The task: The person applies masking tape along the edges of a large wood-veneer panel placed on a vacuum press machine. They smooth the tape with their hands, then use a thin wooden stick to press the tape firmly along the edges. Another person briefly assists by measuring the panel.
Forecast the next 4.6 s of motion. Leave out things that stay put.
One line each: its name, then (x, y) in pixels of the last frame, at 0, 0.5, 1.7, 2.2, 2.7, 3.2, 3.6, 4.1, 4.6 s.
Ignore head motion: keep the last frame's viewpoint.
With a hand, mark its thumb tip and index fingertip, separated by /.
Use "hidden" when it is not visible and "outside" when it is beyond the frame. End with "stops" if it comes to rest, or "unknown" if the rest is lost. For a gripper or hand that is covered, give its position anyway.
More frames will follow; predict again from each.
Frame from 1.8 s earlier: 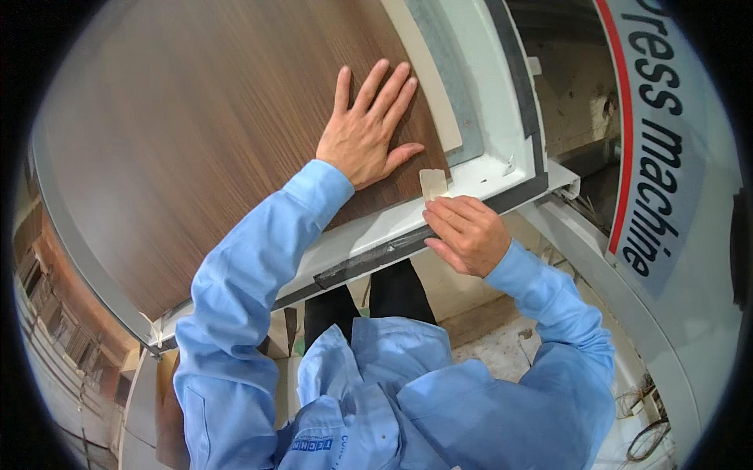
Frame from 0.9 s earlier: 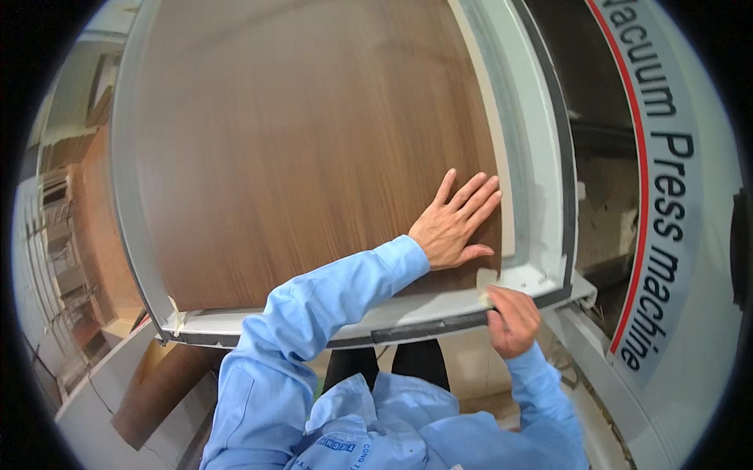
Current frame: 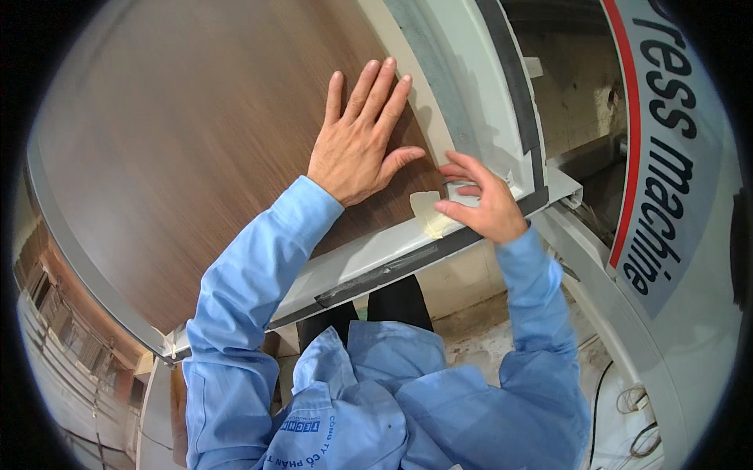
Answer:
brown wood-grain veneer sheet: (200, 106) (203, 125) (124, 14) stops
right hand: (442, 203)/(450, 162) (417, 202)/(418, 187) (432, 250)/(424, 227) (435, 248)/(427, 231) (431, 247)/(429, 227) (477, 199)/(477, 180) (478, 196)/(477, 184) (476, 199)/(475, 189) (483, 183)/(480, 175)

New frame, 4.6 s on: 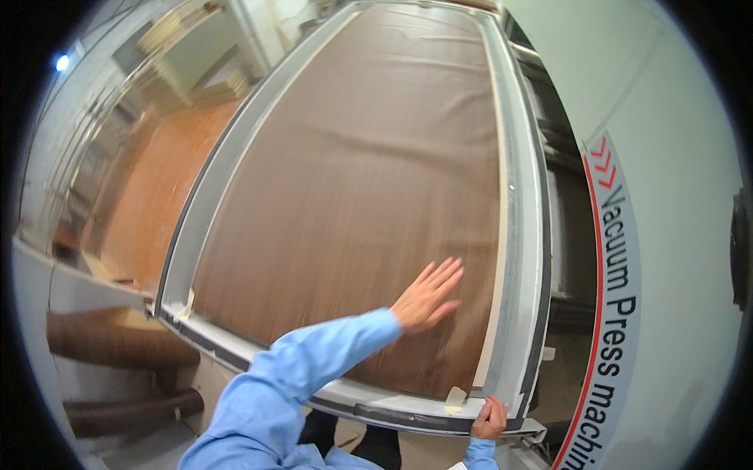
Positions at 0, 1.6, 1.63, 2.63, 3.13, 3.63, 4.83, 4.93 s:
left hand: (454, 307)/(460, 270) (141, 295)/(143, 298) (141, 289)/(143, 292) (174, 139)/(172, 144) (235, 63)/(235, 66) (292, 30)/(293, 32) outside/(375, 1) outside/(384, 1)
right hand: (488, 405)/(487, 402) (262, 257)/(282, 268) (262, 258)/(281, 270) (346, 138)/(353, 155) (387, 75)/(396, 84) (401, 39)/(410, 42) outside outside

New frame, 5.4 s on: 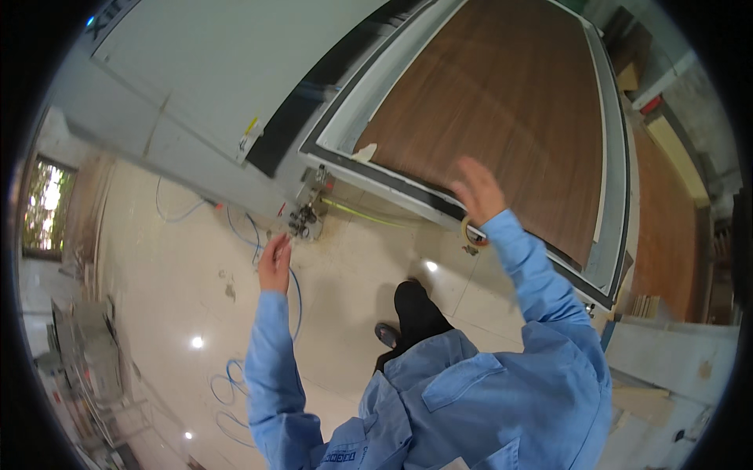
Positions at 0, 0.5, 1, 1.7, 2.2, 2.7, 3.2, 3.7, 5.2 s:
brown wood-grain veneer sheet: (518, 100) (518, 100) (495, 114) (487, 124) (499, 117) (486, 148) (482, 149) (500, 117) (484, 168)
left hand: (288, 254)/(284, 242) (362, 146)/(355, 144) (361, 161)/(351, 162) (360, 165)/(352, 164) (359, 173)/(358, 175) (363, 165)/(366, 166) (362, 154)/(364, 157) stops
right hand: (456, 188)/(462, 165) (477, 103)/(495, 96) (435, 119)/(447, 102) (394, 112)/(403, 93) (377, 120)/(388, 103) (378, 123)/(386, 102) (380, 118)/(387, 98) (350, 188)/(361, 148) (359, 186)/(359, 171)

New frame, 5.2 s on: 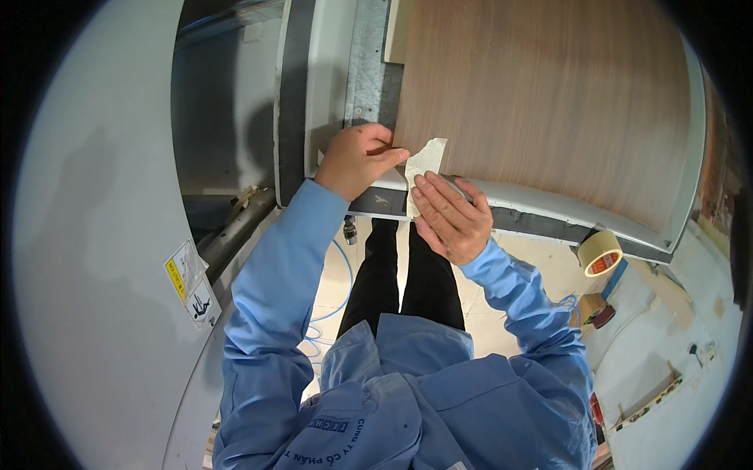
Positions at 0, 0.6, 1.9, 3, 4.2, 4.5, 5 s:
brown wood-grain veneer sheet: (541, 59) (563, 21) (563, 21) (563, 21) (627, 18) (636, 40) (650, 91)
left hand: (400, 149)/(394, 144) (408, 199)/(419, 171) (420, 94)/(409, 38) (611, 148)/(629, 123) (643, 163)/(653, 138) (609, 126)/(601, 106) (481, 184)/(487, 149)
right hand: (425, 216)/(418, 193) (420, 223)/(416, 201) (511, 267)/(525, 252) (654, 198)/(659, 200) (645, 206)/(645, 208) (647, 206)/(647, 207) (628, 228)/(646, 210)

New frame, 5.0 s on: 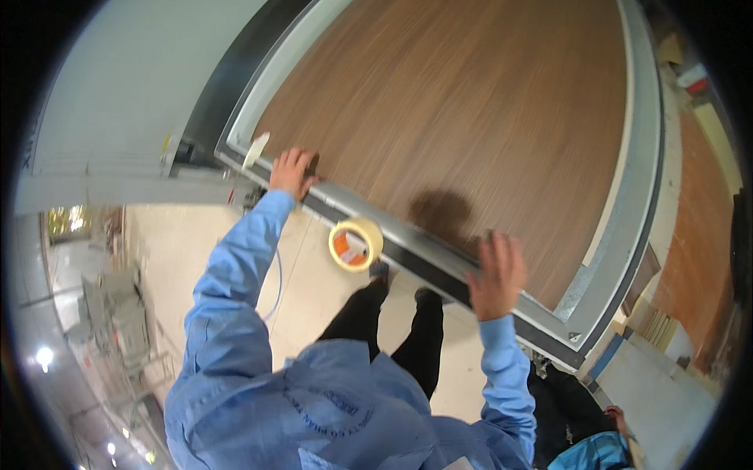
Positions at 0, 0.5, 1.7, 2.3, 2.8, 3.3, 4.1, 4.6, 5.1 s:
brown wood-grain veneer sheet: (459, 94) (464, 61) (473, 60) (476, 61) (499, 60) stops
left hand: (311, 185)/(311, 156) (328, 179)/(336, 171) (328, 180)/(335, 174) (329, 180)/(335, 174) (407, 184)/(423, 155) (358, 193)/(370, 181) (509, 183)/(508, 146) (551, 203)/(533, 171) (537, 177)/(513, 156)
right hand: (474, 277)/(487, 243) (426, 230)/(426, 211) (430, 232)/(428, 214) (430, 232)/(428, 215) (445, 235)/(444, 215) (535, 295)/(546, 278) (573, 387)/(580, 380) (597, 345)/(595, 343) (622, 327)/(619, 329)

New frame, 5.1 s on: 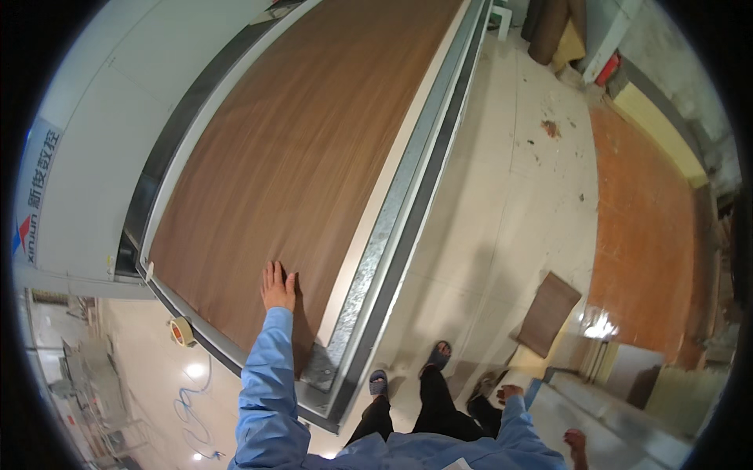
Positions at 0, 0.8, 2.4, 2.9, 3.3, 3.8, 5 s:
left hand: (292, 275)/(276, 262) (316, 139)/(295, 143) (387, 7)/(372, 8) (350, 18)/(338, 23) (350, 10)/(337, 14) unknown
right hand: (506, 382)/(502, 384) (579, 240)/(580, 242) outside outside stops

